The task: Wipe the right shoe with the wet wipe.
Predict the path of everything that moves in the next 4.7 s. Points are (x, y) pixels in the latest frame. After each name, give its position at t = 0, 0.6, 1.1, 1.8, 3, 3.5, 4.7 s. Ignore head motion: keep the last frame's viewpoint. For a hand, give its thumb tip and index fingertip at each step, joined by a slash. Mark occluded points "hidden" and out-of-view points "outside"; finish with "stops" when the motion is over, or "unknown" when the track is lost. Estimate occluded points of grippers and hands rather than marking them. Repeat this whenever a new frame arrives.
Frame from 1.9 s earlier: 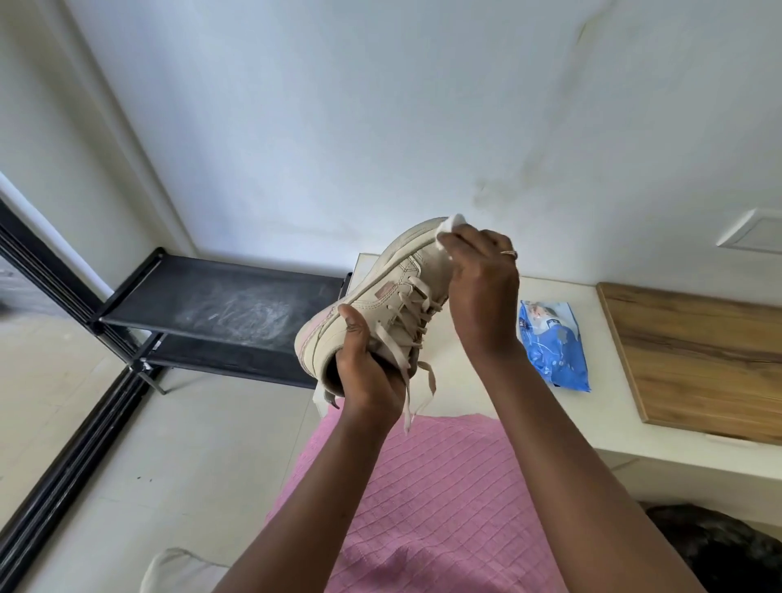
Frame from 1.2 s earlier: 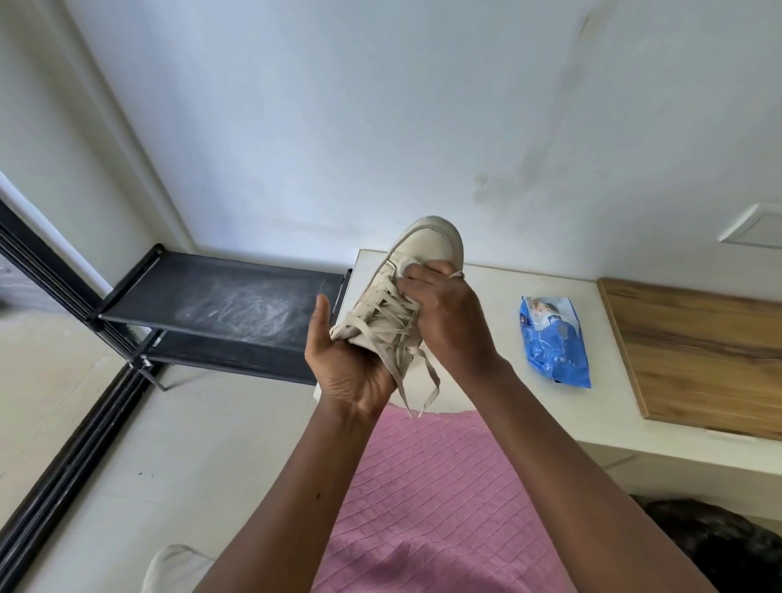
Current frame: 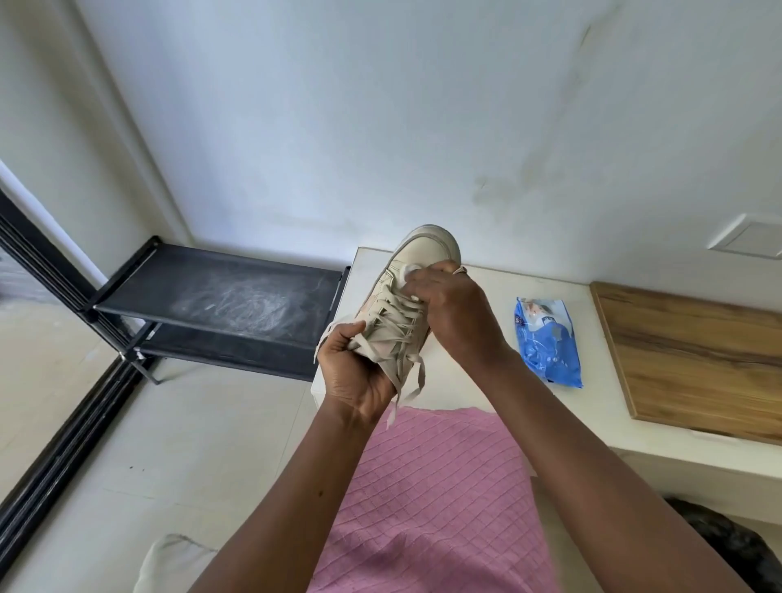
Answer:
cream sneaker with pink heel: (393, 308) (402, 289) (407, 286) (416, 287) (410, 286) (393, 295) (397, 288)
crumpled white wet wipe: (408, 275) (387, 308) (367, 338) (369, 327) (378, 305) (427, 279) (425, 254)
left hand: (373, 321)/(405, 293) (402, 343)/(406, 320) (334, 286)/(398, 309) (346, 294)/(424, 307) (342, 293)/(416, 289) (358, 293)/(387, 268) (374, 304)/(412, 281)
right hand: (429, 299)/(405, 295) (381, 325)/(356, 329) (380, 324)/(357, 333) (371, 310)/(368, 329) (380, 313)/(376, 318) (437, 287)/(421, 272) (438, 268)/(421, 245)

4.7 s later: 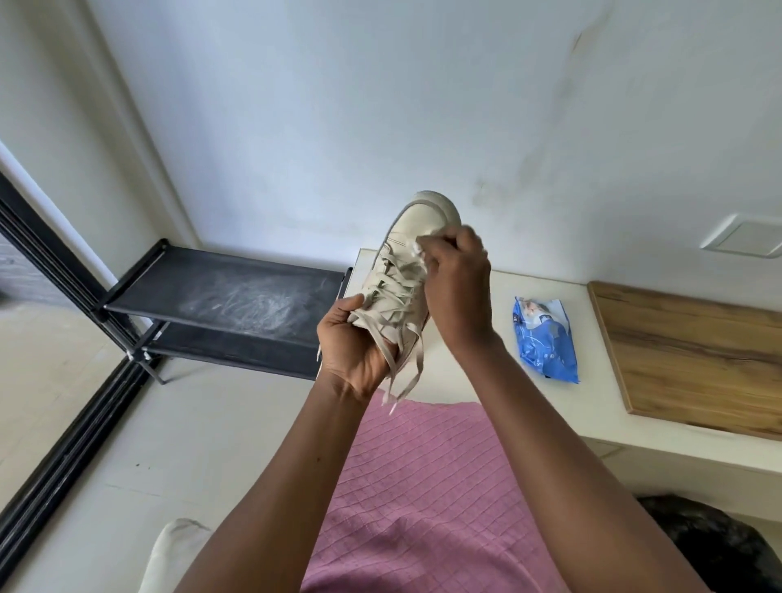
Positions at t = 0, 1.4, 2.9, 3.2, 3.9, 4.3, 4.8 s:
cream sneaker with pink heel: (397, 281) (377, 308) (362, 302) (370, 289) (387, 292) (394, 288) (396, 288)
crumpled white wet wipe: (423, 249) hidden (411, 257) (410, 263) (427, 246) (423, 255) (422, 253)
left hand: (375, 297)/(411, 275) (413, 344)/(419, 357) (383, 339)/(386, 341) (384, 321)/(378, 305) (373, 316)/(398, 280) (377, 313)/(397, 270) (379, 310)/(391, 271)
right hand: (435, 263)/(420, 242) (415, 281)/(396, 281) (443, 258)/(416, 249) (432, 278)/(411, 257) (435, 249)/(426, 237) (438, 263)/(424, 251) (436, 262)/(416, 248)

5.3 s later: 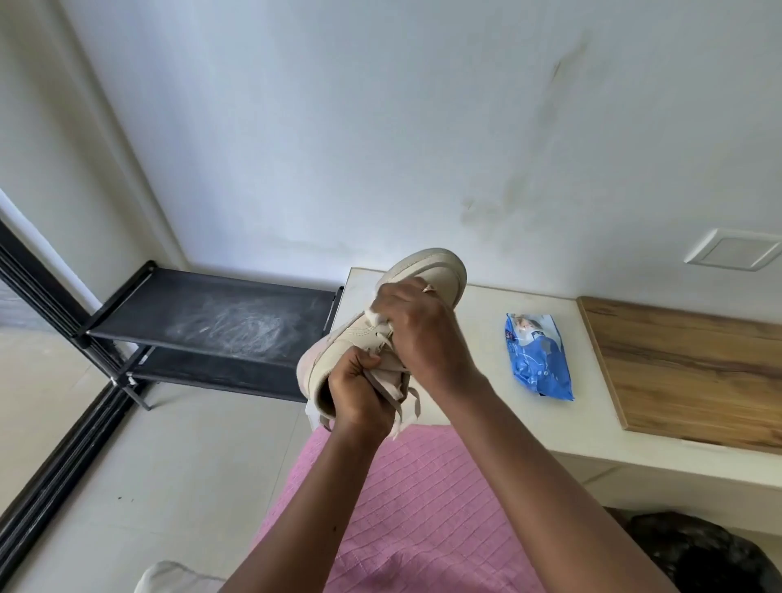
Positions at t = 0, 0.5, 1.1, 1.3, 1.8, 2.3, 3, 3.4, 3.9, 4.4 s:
cream sneaker with pink heel: (373, 333) (366, 344) (360, 334) (366, 333) (380, 325) (388, 347) (393, 347) (372, 328) (372, 325) (378, 332)
crumpled white wet wipe: (374, 315) (359, 333) (366, 303) (412, 267) (423, 290) (399, 261) (419, 261) (409, 346) (415, 309) (409, 304)
left hand: (375, 358)/(388, 350) (401, 376)/(415, 387) (389, 373)/(398, 391) (377, 364)/(383, 352) (348, 358)/(374, 314) (349, 366)/(381, 332) (360, 367)/(394, 341) (337, 352)/(375, 320) (340, 349)/(373, 316) (361, 353)/(388, 309)
right hand: (394, 315)/(380, 318) (380, 337)/(363, 340) (388, 311)/(370, 312) (433, 277)/(414, 270) (435, 303)/(419, 292) (419, 274)/(399, 255) (425, 264)/(420, 253) (414, 348)/(412, 345) (416, 308)/(417, 297) (402, 315)/(379, 311)

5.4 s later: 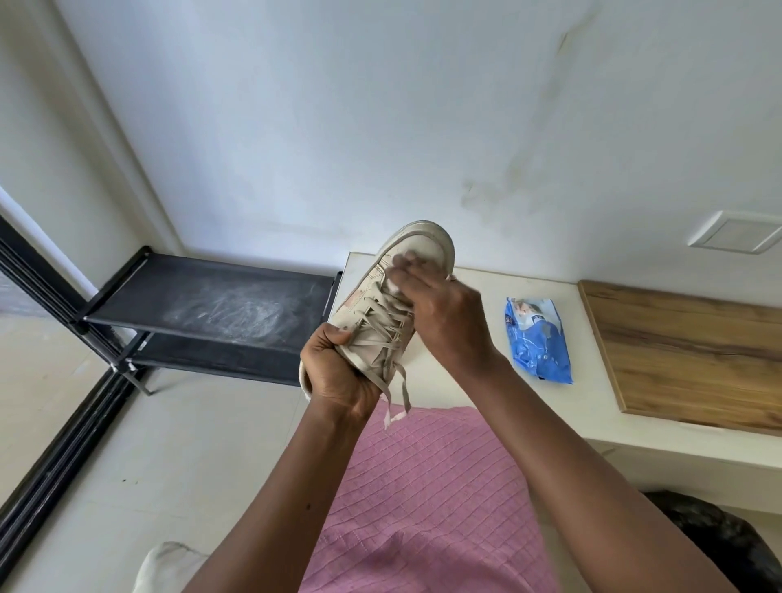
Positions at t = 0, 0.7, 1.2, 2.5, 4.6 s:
cream sneaker with pink heel: (381, 308) (371, 305) (362, 314) (378, 306) (367, 327)
crumpled white wet wipe: (398, 276) (384, 285) (374, 272) (409, 288) (394, 288)
left hand: (357, 329)/(385, 282) (348, 322)/(371, 294) (347, 333)/(369, 304) (354, 329)/(375, 296) (403, 345)/(412, 362)
right hand: (413, 280)/(389, 264) (397, 282)/(393, 258) (381, 284)/(380, 249) (423, 290)/(416, 269) (420, 301)/(394, 294)

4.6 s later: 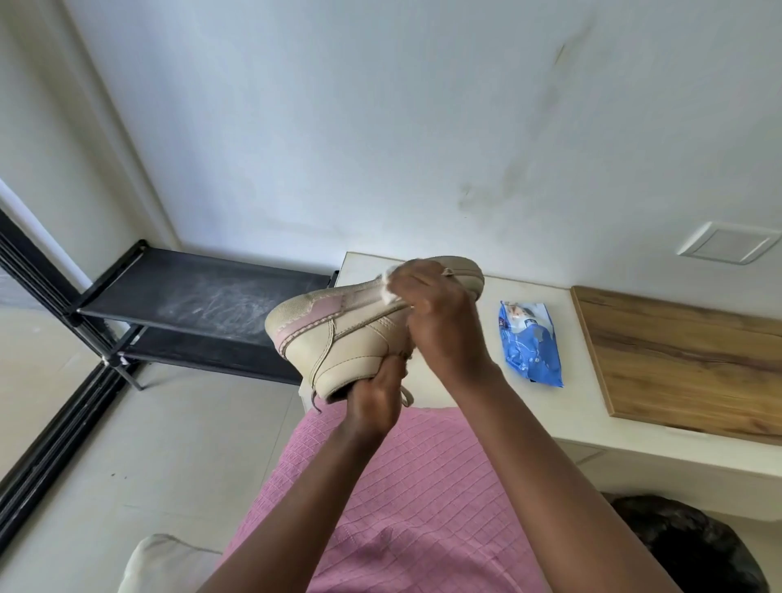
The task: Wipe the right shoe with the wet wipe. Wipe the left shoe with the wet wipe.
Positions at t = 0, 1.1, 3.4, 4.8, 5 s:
cream sneaker with pink heel: (363, 324) (399, 321) (452, 313) stops
cream sneaker with pink heel: hidden (387, 287) (388, 304) (381, 301) (384, 293)
crumpled white wet wipe: (390, 286) (464, 258) (412, 306) (375, 318) (384, 278)
left hand: (397, 343)/(406, 359) (405, 343)/(417, 338) (385, 317)/(382, 304) (341, 277)/(403, 300) (352, 279)/(404, 294)
right hand: (415, 299)/(389, 292) (479, 272)/(462, 249) (413, 301)/(407, 304) (380, 313)/(373, 313) (384, 292)/(376, 287)

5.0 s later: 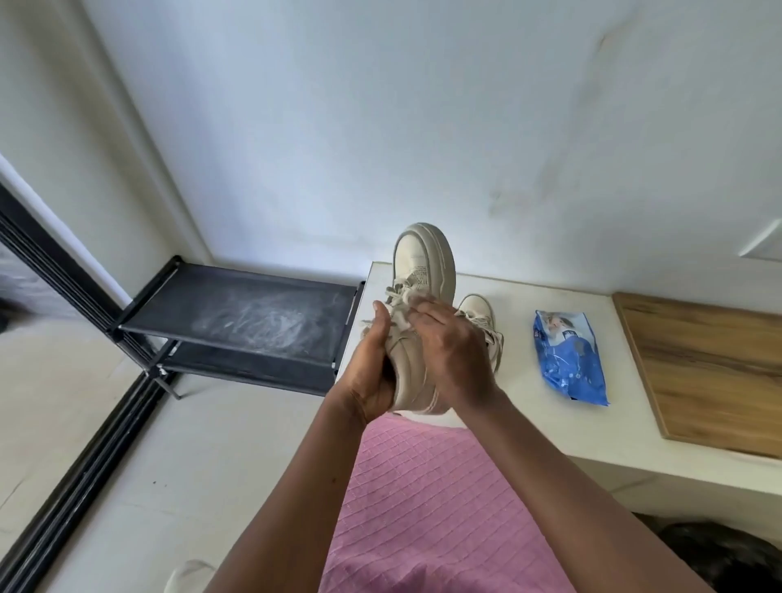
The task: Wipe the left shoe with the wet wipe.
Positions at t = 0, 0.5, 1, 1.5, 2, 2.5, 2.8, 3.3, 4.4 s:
cream sneaker with pink heel: (413, 315) (415, 299) (418, 289) (412, 290) (409, 292) (406, 295) (408, 298) (410, 310) (402, 278)
crumpled white wet wipe: (413, 301) (398, 293) (405, 266) (403, 255) (400, 255) (402, 279) (419, 261) (423, 292) (428, 240)
left hand: (380, 302)/(435, 316) (369, 291)/(423, 298) (371, 278)/(428, 283) (363, 276)/(425, 281) (361, 279)/(423, 283) (366, 285)/(427, 300) (369, 286)/(427, 290) (369, 299)/(427, 302) (424, 323)/(420, 286)
right hand: (413, 317)/(405, 310) (407, 294)/(398, 293) (418, 274)/(410, 263) (416, 277)/(406, 274) (413, 271)/(401, 270) (412, 295)/(403, 282) (429, 292)/(421, 269) (434, 314)/(425, 294) (450, 248)/(434, 248)

